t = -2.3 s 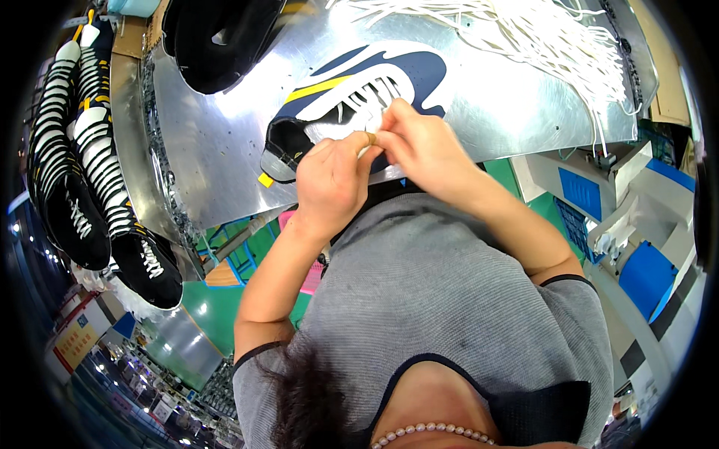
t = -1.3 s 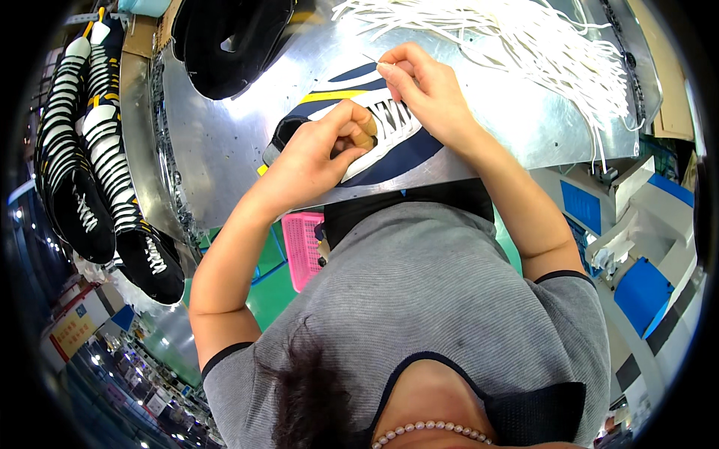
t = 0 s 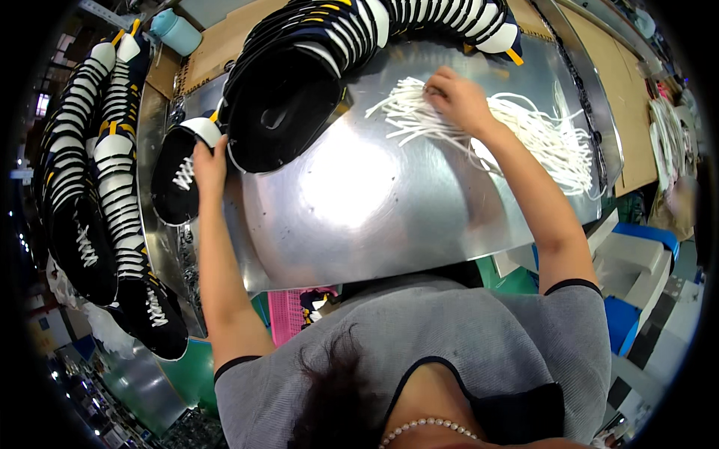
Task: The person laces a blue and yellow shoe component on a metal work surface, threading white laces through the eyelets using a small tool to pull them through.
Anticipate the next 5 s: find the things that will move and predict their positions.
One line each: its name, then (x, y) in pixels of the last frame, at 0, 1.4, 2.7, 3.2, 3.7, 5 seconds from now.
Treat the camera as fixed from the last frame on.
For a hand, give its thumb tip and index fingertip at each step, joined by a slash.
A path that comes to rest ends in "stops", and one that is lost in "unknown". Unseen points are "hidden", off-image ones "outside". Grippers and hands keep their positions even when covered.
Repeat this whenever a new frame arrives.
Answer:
navy and white shoe upper with yellow tab: (281, 110) (315, 226) (323, 220) (328, 225) (322, 259) (329, 199)
white shoelace: hidden (418, 288) (358, 268) (371, 256) (370, 257) (385, 221)
small lacing hook tool: hidden (439, 222) (390, 230) (388, 246) hidden (413, 229)
left hand: (222, 135)/(211, 134) (276, 278)/(287, 260) (348, 234)/(367, 228) (357, 239)/(356, 228) (365, 252)/(362, 237) (364, 254)/(356, 247)
right hand: (434, 95)/(433, 89) (420, 221)/(416, 219) (371, 239)/(372, 244) (384, 245)/(386, 237) (367, 236)/(371, 222) (388, 240)/(391, 235)

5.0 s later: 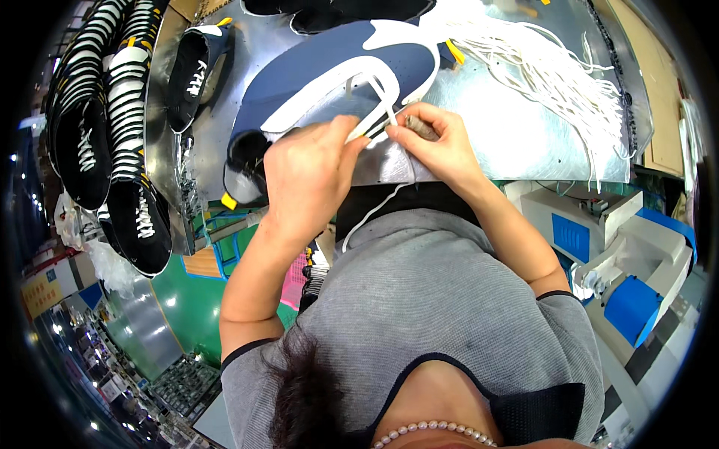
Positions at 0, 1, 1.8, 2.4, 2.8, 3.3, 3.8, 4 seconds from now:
navy and white shoe upper with yellow tab: (331, 101) (335, 145) (347, 103) (355, 111) (357, 113) (354, 118) (363, 122) (366, 117)
white shoelace: (388, 114) (403, 142) (388, 71) (378, 96) (377, 97) (384, 102) (382, 100) (380, 93)
small lacing hook tool: (420, 127) (430, 117) (419, 54) (405, 131) (404, 131) (412, 135) (421, 139) (427, 126)
left hand: (359, 139)/(349, 128) (343, 185)/(343, 162) (384, 121)/(368, 115) (385, 111)/(357, 121) (384, 112)/(359, 121) (386, 133)/(391, 117) (389, 115)/(378, 121) (388, 110)/(379, 118)
right hand: (390, 134)/(394, 133) (400, 121)/(393, 119) (391, 59)/(389, 51) (403, 133)/(410, 132) (402, 133)/(409, 130) (398, 132)/(403, 117) (423, 140)/(426, 127) (426, 132)/(430, 120)

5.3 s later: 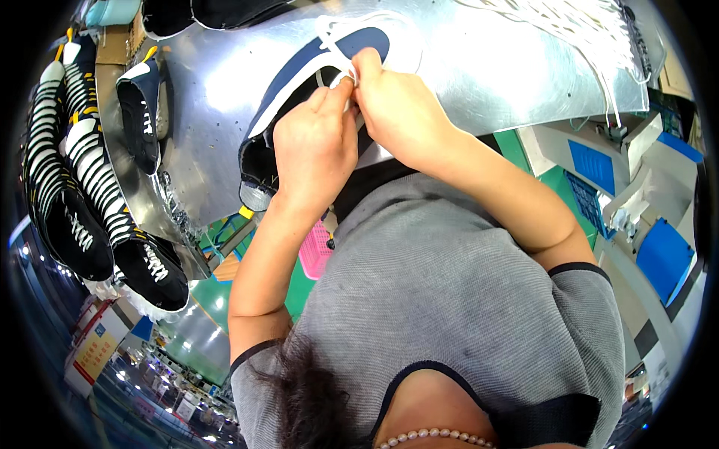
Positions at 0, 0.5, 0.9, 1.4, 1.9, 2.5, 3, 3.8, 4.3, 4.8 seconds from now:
navy and white shoe upper with yellow tab: (309, 95) (297, 93) (288, 89) (295, 101) (304, 97) (325, 82) (348, 59) (341, 78) stops
white shoelace: (339, 58) (360, 96) (350, 111) (354, 126) (366, 122) (314, 103) (355, 98) (381, 60) (396, 72) (392, 92)
small lacing hook tool: hidden hidden hidden (408, 42) (417, 31) (444, 42) (472, 32) (403, 46) (409, 58) (390, 44)
left hand: (348, 110)/(351, 84) (328, 151)/(340, 125) (322, 118)/(321, 96) (346, 113)/(350, 117) (328, 114)/(329, 111) (210, 124)/(207, 120) (288, 150)/(278, 139) (350, 38)/(364, 72) (363, 67)/(356, 57) (376, 71)/(378, 79)
right hand: (365, 97)/(370, 76) (386, 18)/(366, 20) (412, 49)/(434, 22) (366, 70)/(404, 43) (374, 54)/(388, 32) (403, 57)/(408, 35) (445, 31)/(451, 14) (380, 56)/(385, 32) (401, 60)/(405, 51) (378, 59)/(385, 44)

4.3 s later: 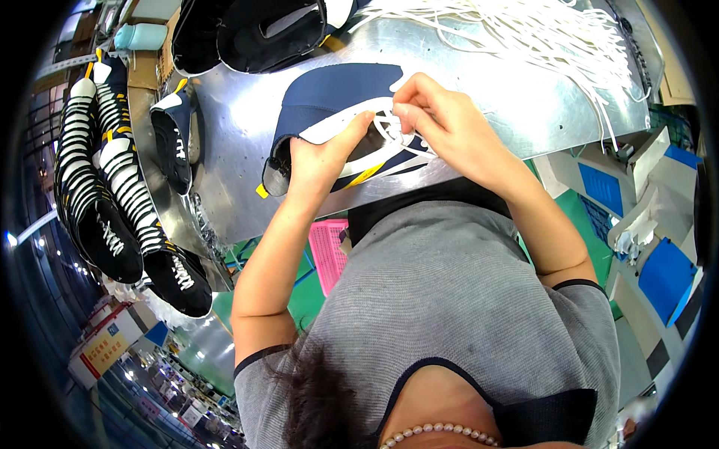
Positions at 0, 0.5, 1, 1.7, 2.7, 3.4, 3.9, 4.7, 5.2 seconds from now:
navy and white shoe upper with yellow tab: (348, 129) (344, 128) (349, 131) (351, 137) (347, 136) (352, 128) (354, 127) (345, 142) (361, 148)
white shoelace: (391, 126) (391, 141) (394, 139) (343, 144) (224, 152) (373, 127) (373, 127) (378, 174) (398, 179)
small lacing hook tool: (404, 110) (389, 96) (375, 84) (385, 68) (406, 77) (410, 155) (406, 154) (373, 154) (410, 154)
left hand: (367, 117)/(361, 107) (376, 123)/(380, 129) (369, 120)/(361, 104) (283, 219)/(270, 207) (121, 239)/(126, 241) (367, 151)/(346, 144) (373, 154)/(352, 150) (378, 181)/(362, 184) (390, 186)/(374, 184)
right hand: (397, 113)/(402, 103) (380, 109)/(386, 94) (378, 89)/(378, 77) (380, 75)/(390, 64) (389, 86)/(394, 75) (401, 158)/(407, 145) (399, 157)/(405, 148) (379, 159)/(377, 154) (400, 168)/(397, 155)

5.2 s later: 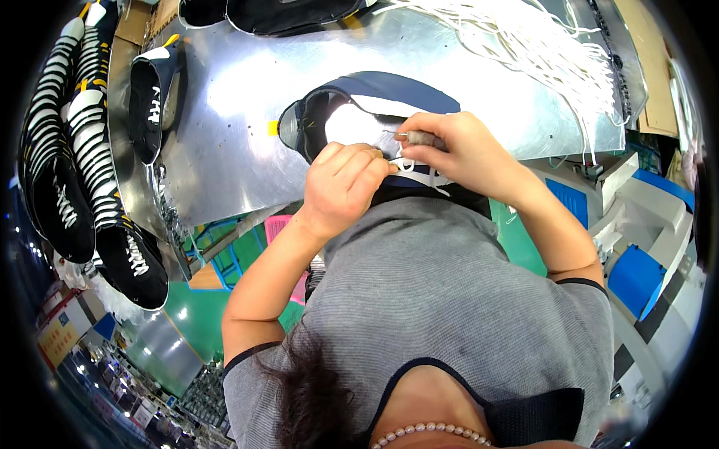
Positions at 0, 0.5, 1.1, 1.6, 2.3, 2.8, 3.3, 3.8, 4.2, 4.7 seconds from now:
navy and white shoe upper with yellow tab: (371, 126) (389, 124) (381, 123) (376, 124) (377, 128) (379, 133) (377, 129) (378, 110) (384, 106) (373, 89)
white shoelace: (404, 163) (419, 118) (411, 134) (403, 129) (412, 134) (414, 147) (419, 150) (406, 113) (399, 107) (403, 85)
small lacing hook tool: (420, 139) (466, 54) (435, 112) (414, 148) (415, 91) (424, 110) (430, 129) (462, 84) (443, 77) (450, 112)
left hand: (392, 170)/(383, 163) (392, 167)/(381, 140) (395, 146)/(381, 98) (387, 140)/(380, 97) (384, 120)/(363, 91) (401, 130)/(377, 101) (392, 134)/(373, 106) (372, 116)/(358, 82) (350, 118)/(342, 85) (389, 119)/(378, 104)
right hand: (410, 151)/(406, 139) (443, 50)/(432, 34) (436, 141)/(422, 127) (425, 148)/(418, 141) (393, 102)/(388, 103) (405, 116)/(404, 108) (424, 133)/(433, 126) (452, 97)/(454, 84) (433, 84)/(439, 74) (440, 121)/(451, 113)

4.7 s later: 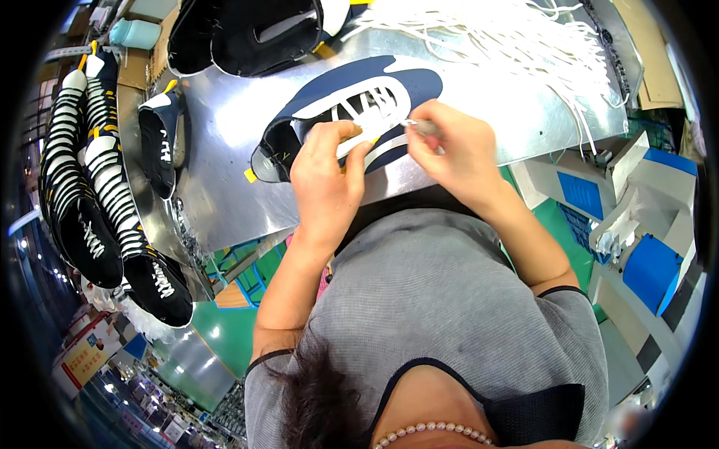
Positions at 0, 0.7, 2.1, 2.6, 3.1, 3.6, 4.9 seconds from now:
navy and white shoe upper with yellow tab: (346, 118) (271, 101) (333, 125) (333, 125) (346, 125) (346, 133) (347, 143)
white shoelace: (374, 109) (325, 117) (377, 104) (372, 111) (372, 111) (369, 120) (388, 133)
small lacing hook tool: (422, 128) hidden (401, 101) (399, 96) (412, 148) (386, 141) hidden
left hand: (365, 143)/(352, 132) (299, 130)/(284, 130) (351, 151)/(352, 128) (374, 145)/(350, 137) (373, 144)/(348, 140) (381, 161)/(368, 151) (368, 175)/(362, 166)
right hand: (414, 139)/(423, 130) (389, 197)/(374, 191) (374, 111)/(367, 101) (364, 101)/(363, 93) (401, 150)/(410, 139) (385, 146)/(394, 135) outside

